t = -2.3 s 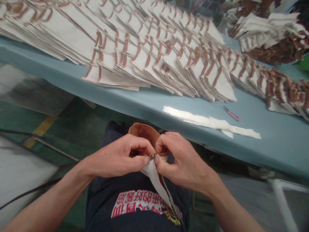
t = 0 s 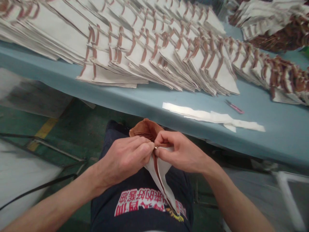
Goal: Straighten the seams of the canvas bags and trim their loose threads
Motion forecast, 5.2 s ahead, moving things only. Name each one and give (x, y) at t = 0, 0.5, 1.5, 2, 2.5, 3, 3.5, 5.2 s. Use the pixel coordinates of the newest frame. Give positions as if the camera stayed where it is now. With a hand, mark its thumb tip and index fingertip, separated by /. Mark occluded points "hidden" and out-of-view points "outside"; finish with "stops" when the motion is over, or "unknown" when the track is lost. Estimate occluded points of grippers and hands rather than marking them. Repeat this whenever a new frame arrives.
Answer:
white canvas bag with brown lining: (155, 164) (153, 166) (157, 179) (157, 174) (158, 176) (160, 178) (160, 165) (140, 165)
left hand: (148, 147)/(150, 156) (149, 156)/(153, 161) (158, 168)/(149, 174) (144, 165)/(140, 171) (155, 163)/(150, 175) (152, 169)/(150, 180) (170, 148)/(152, 154) unknown
right hand: (158, 151)/(159, 153) (159, 155)/(160, 164) (159, 164)/(168, 174) (157, 161)/(164, 173) (158, 159)/(167, 168) (155, 169)/(171, 177) (163, 142)/(173, 157) (166, 140)/(151, 150)

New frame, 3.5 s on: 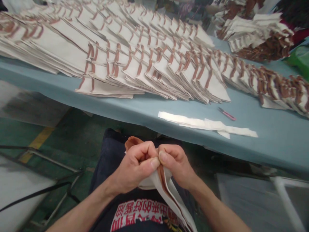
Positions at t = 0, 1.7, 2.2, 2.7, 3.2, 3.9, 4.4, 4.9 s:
white canvas bag with brown lining: (154, 178) (135, 178) (140, 171) (136, 164) (131, 164) (133, 163) (136, 158) (143, 149)
right hand: (157, 155)/(168, 168) (160, 153)/(146, 162) (164, 153)/(151, 157) (151, 170)/(148, 174) (148, 170)/(144, 173) (149, 170)/(145, 172) (151, 161)/(149, 165) (155, 157)/(156, 154)

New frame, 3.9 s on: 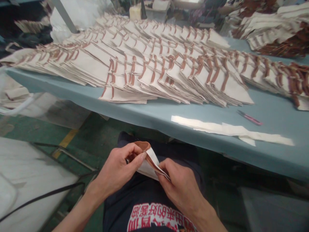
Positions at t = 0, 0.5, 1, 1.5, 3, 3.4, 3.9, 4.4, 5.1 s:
white canvas bag with brown lining: (149, 164) (151, 160) (158, 151) (172, 152) (169, 150) (176, 150) (177, 148) (179, 150) (154, 146)
white fabric strip: (213, 127) (213, 127) (213, 127) (213, 127) (193, 112) (226, 116) (268, 127) (248, 131) (192, 143)
left hand: (144, 153)/(143, 161) (146, 141)/(143, 151) unknown
right hand: (164, 173)/(160, 174) (165, 164)/(164, 167) (169, 160)/(170, 157) (188, 148)/(190, 148) (198, 105)/(196, 115) (258, 101)/(246, 104) outside/(308, 101) unknown

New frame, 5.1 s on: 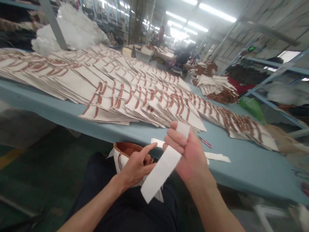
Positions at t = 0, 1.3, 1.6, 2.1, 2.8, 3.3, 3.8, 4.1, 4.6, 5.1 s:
white canvas bag with brown lining: (133, 169) (137, 190) (132, 192) (108, 191) (125, 186) (124, 193) (122, 192) (123, 191) (123, 188) (122, 186)
white fabric strip: (165, 164) (144, 195) (145, 171) (123, 189) (148, 191) (145, 188) (144, 189) (143, 188) (142, 186) (140, 187)
left hand: (156, 162)/(156, 147) (151, 183)/(154, 188) (139, 177)/(130, 182) (114, 205)/(107, 215) (128, 172)/(122, 192) (134, 178)/(129, 194) (133, 180)/(126, 196) (132, 180)/(124, 199) (133, 183)/(132, 194) (129, 188)/(130, 194)
right hand: (177, 118)/(175, 128) (147, 192)/(143, 190) (143, 172)/(141, 177) (123, 184)/(124, 196) (141, 187)/(144, 201) (138, 182)/(141, 192) (135, 185)/(140, 194) (136, 184)/(140, 193) (135, 181)/(140, 191) (133, 183)/(138, 191)

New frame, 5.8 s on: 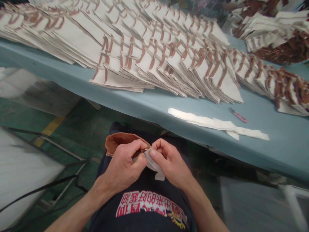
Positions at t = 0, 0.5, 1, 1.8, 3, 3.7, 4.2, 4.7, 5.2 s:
white canvas bag with brown lining: (139, 150) (140, 148) (141, 152) (141, 150) (151, 168) stops
white fabric strip: (154, 162) (154, 162) (154, 161) (149, 162) (148, 174) (148, 173) (145, 170) (145, 172) (149, 178)
left hand: (141, 153)/(145, 160) (142, 153)/(147, 158) (141, 148)/(149, 156) (144, 153)/(147, 159) (145, 157)/(140, 166) (148, 156)/(142, 163) (148, 152)/(143, 158) (144, 152)/(141, 162) (145, 159)/(144, 168)
right hand: (148, 151)/(152, 156) (151, 146)/(154, 156) (149, 150)/(153, 155) (146, 157)/(148, 162) (153, 154)/(149, 159) (155, 149)/(153, 155) (154, 149)/(153, 153) (152, 152)/(148, 151) (156, 159)/(157, 163)

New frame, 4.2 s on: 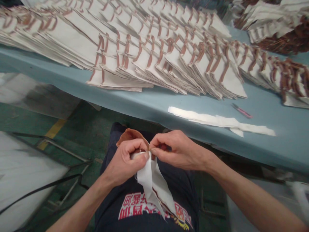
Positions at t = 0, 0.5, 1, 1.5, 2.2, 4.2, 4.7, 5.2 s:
white canvas bag with brown lining: (153, 173) (152, 173) (153, 173) (153, 172) (153, 173) (153, 176) (151, 178) (150, 179)
white fabric strip: (145, 173) (146, 175) (150, 182) (150, 181) (155, 182) (161, 184) (157, 182) (157, 183)
left hand: (148, 154)/(143, 160) (144, 154)/(141, 165) (145, 162)/(145, 171) (144, 159)/(145, 168) (143, 163)/(146, 169) (143, 166)/(144, 174) (143, 160)/(143, 169) (147, 165)/(144, 170)
right hand: (155, 150)/(154, 155) (152, 154)/(149, 153) (156, 162)/(158, 165) (149, 154)/(155, 163) (152, 160)/(157, 167) (149, 172)/(160, 174) (147, 166)/(156, 169) (148, 167)/(155, 170)

